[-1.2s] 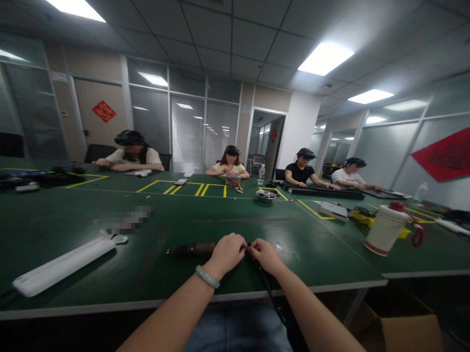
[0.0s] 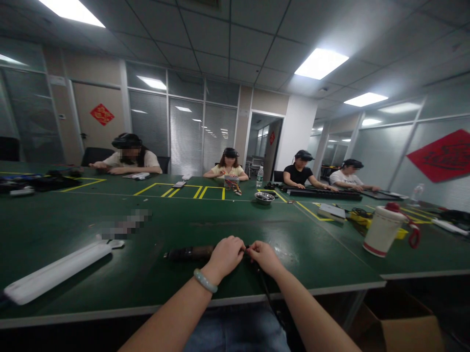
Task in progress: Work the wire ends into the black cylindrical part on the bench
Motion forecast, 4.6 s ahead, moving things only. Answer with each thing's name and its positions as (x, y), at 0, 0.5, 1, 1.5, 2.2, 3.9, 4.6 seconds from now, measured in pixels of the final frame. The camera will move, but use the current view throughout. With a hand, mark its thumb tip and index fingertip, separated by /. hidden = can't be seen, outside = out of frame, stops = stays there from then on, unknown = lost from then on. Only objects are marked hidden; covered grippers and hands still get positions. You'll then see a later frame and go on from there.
black cylindrical tool with cord: (205, 253) (205, 252) (205, 253) (206, 253) (206, 253) (335, 235) (324, 232)
right hand: (248, 250)/(250, 254) (248, 251)/(251, 254) (247, 250)/(250, 253) (248, 253)/(249, 255) (245, 251)/(246, 253) (346, 248)/(349, 253) (320, 238)/(320, 244)

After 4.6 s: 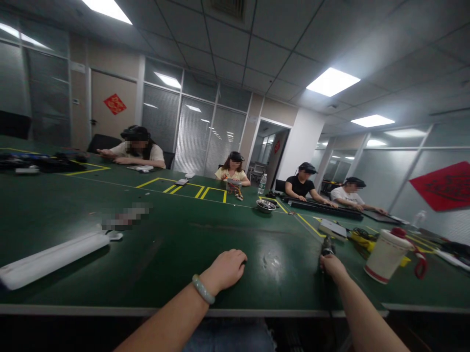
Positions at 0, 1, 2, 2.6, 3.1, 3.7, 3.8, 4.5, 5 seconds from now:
black cylindrical tool with cord: (327, 250) (226, 242) (214, 249) (214, 249) (215, 251) (213, 250) (214, 250) (212, 250) (205, 249)
left hand: (245, 266)/(248, 263) (244, 253)/(244, 249) (242, 261)/(248, 251) (244, 261)/(246, 257) (247, 263)/(247, 261) (246, 263)/(249, 261) (246, 263)/(249, 261) (246, 262)/(247, 260) (238, 259)/(239, 257)
right hand: (322, 255)/(321, 262) (256, 270)/(254, 271) (256, 254)/(258, 260) (255, 253)/(255, 256) (256, 265)/(256, 265) (256, 263)/(254, 262) (256, 264)/(255, 263) (254, 264)/(253, 263) (248, 262)/(246, 260)

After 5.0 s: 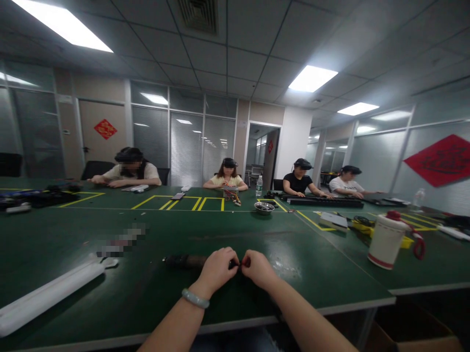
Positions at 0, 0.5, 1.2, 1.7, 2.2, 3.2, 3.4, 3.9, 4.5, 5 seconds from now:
left hand: (236, 267)/(236, 265) (238, 265)/(237, 265) (238, 263)/(237, 265) (238, 257)/(238, 260) (239, 260)/(238, 262) (236, 265)/(239, 263) (236, 265)/(239, 263) (236, 264)/(238, 263) (236, 266)/(238, 265) (241, 264)/(241, 264)

